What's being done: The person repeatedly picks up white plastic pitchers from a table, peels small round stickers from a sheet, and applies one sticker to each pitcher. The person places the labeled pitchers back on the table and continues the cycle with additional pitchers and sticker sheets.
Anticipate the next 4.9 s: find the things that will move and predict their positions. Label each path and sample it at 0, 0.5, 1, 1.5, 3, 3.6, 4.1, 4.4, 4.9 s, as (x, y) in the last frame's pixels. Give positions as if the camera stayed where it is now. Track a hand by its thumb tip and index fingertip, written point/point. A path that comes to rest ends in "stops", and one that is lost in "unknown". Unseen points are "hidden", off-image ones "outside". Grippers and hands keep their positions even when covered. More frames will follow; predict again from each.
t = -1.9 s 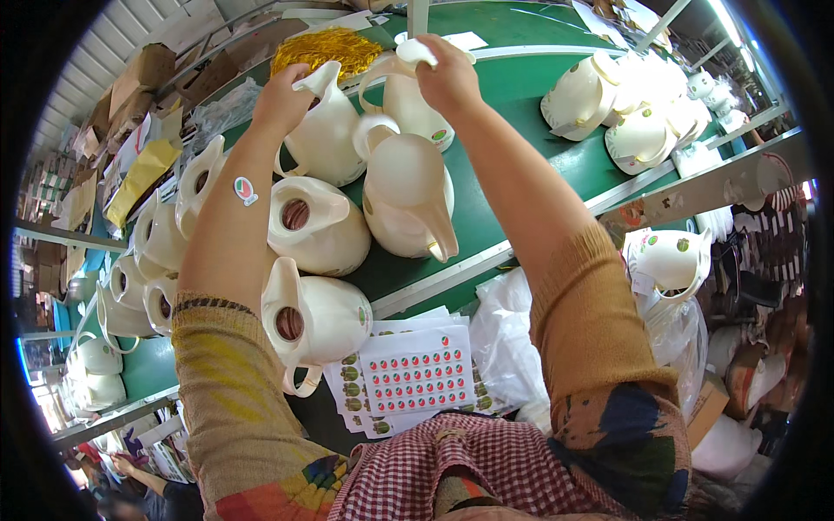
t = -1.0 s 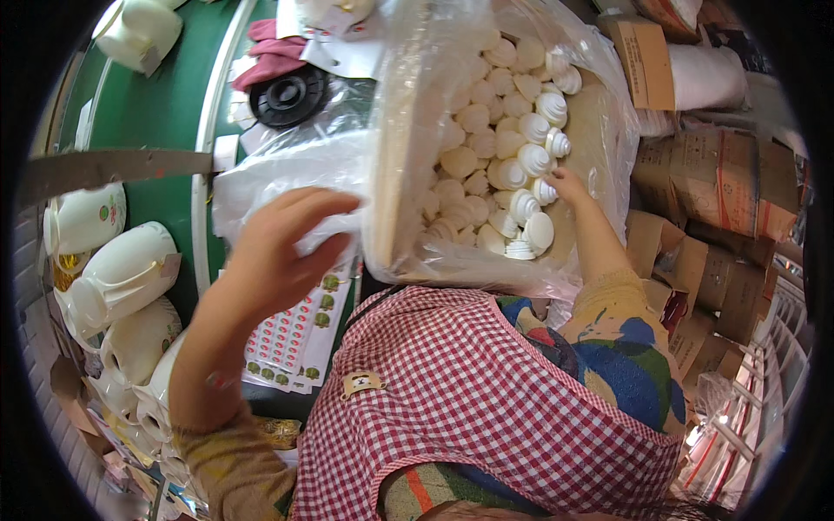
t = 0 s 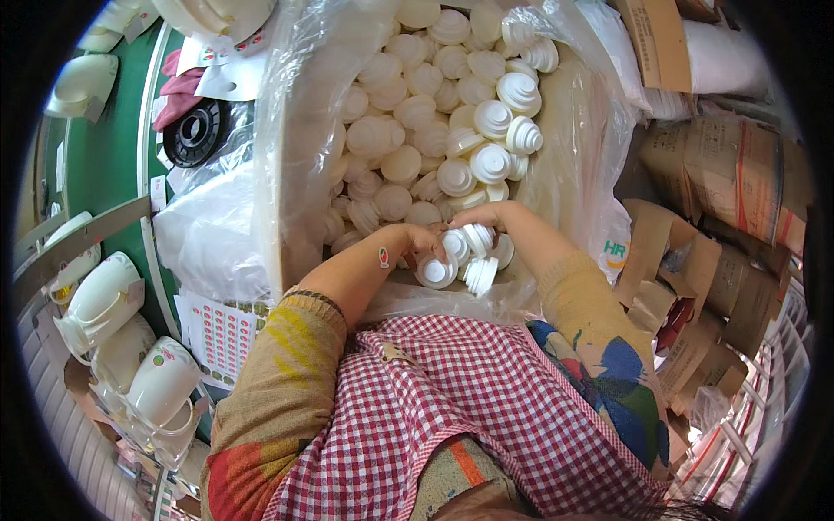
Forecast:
bunch of white plastic stoppers: (463, 257) (437, 266) (429, 259) (128, 440) hidden hidden hidden hidden hidden
sheet of red and green stickers: (224, 339) (224, 339) (224, 339) (224, 339) (224, 339) (227, 340) (211, 354) (222, 400) (238, 399)
left hand: (445, 263)/(443, 234) (419, 259)/(421, 257) (398, 245)/(424, 191) (148, 422)/(108, 362) (229, 392)/(221, 382) (238, 371)/(237, 364) (210, 377)/(207, 365) (217, 387)/(213, 373) (226, 393)/(226, 381)
right hand: (452, 225)/(457, 238) (435, 227)/(425, 242) (484, 207)/(428, 195) (120, 377)/(118, 340) (179, 303)/(179, 289) (232, 298)/(234, 293) (228, 275)/(221, 264) (208, 388)/(188, 385) (222, 392)/(206, 378)

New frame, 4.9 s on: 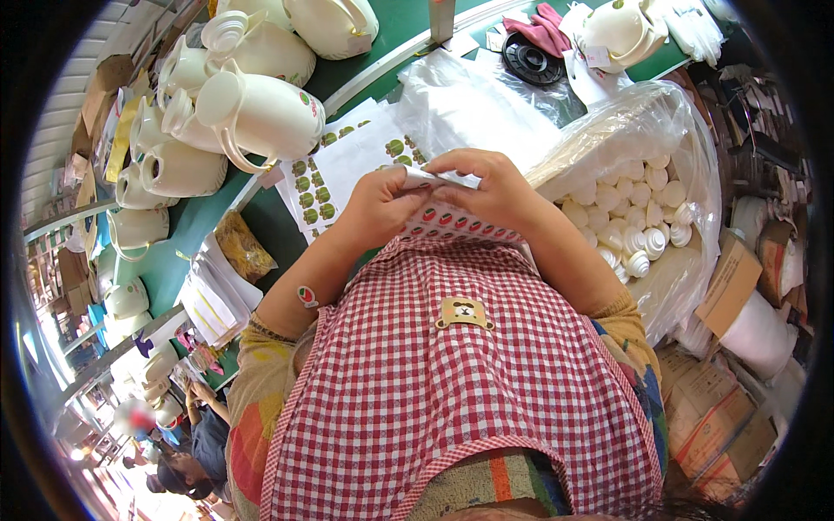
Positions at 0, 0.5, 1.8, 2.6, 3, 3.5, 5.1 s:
sheet of red and green stickers: (451, 211) (450, 213) (447, 208) (454, 205) (462, 197) (489, 172) (454, 175)
small round red and green sticker: hidden hidden hidden hidden (444, 149) (338, 209) (329, 217)
left hand: (424, 197)/(433, 190) (421, 195)/(428, 193) (418, 193)/(425, 191) (423, 187)/(426, 189) (428, 181)/(437, 177) (446, 142)/(449, 145) (431, 160)/(442, 149)
right hand: (439, 191)/(434, 167) (439, 207)/(430, 191) (433, 188)/(428, 173) (437, 177)/(432, 167) (458, 146)/(446, 146) (371, 218)/(350, 209) (451, 156)/(448, 133)

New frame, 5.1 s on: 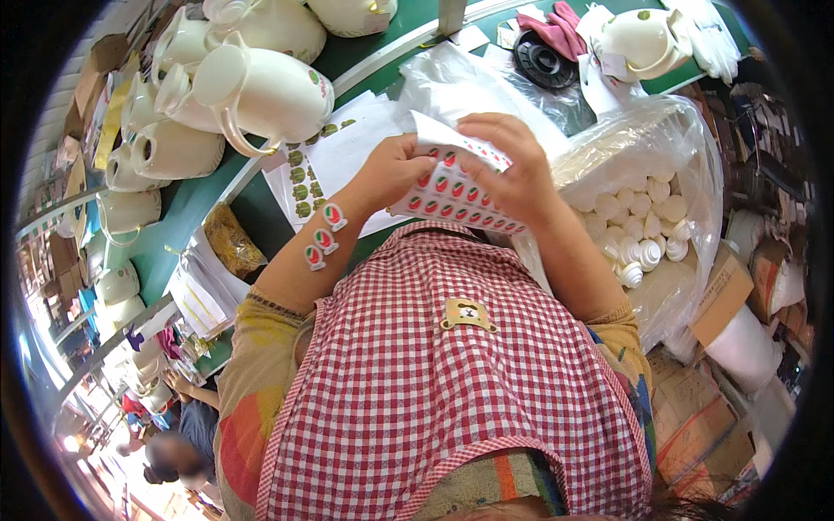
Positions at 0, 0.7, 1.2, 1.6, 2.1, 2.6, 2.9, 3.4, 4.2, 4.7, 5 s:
sheet of red and green stickers: (459, 186) (471, 196) (470, 195) (464, 201) (463, 201) (464, 186) (516, 180) (451, 186) (440, 196) stops
small round red and green sticker: hidden hidden hidden hidden (491, 173) (476, 127) (369, 173) (353, 184) stops
left hand: (435, 166)/(447, 154) (435, 179)/(448, 169) (432, 181)/(446, 170) (425, 184)/(441, 174) (418, 180)/(436, 173) (436, 165)/(446, 158) (450, 165)/(460, 154) (403, 172)/(419, 156) (402, 181)/(417, 165) stops
right hand: (458, 168)/(457, 143) (484, 167)/(477, 160) (481, 172)/(472, 152) (476, 193)/(465, 175) (485, 184)/(473, 179) (482, 144)/(479, 134) (400, 188)/(385, 175) (486, 201)/(472, 158) (470, 206)/(466, 192) (469, 204)/(469, 186) (469, 204)/(467, 194)

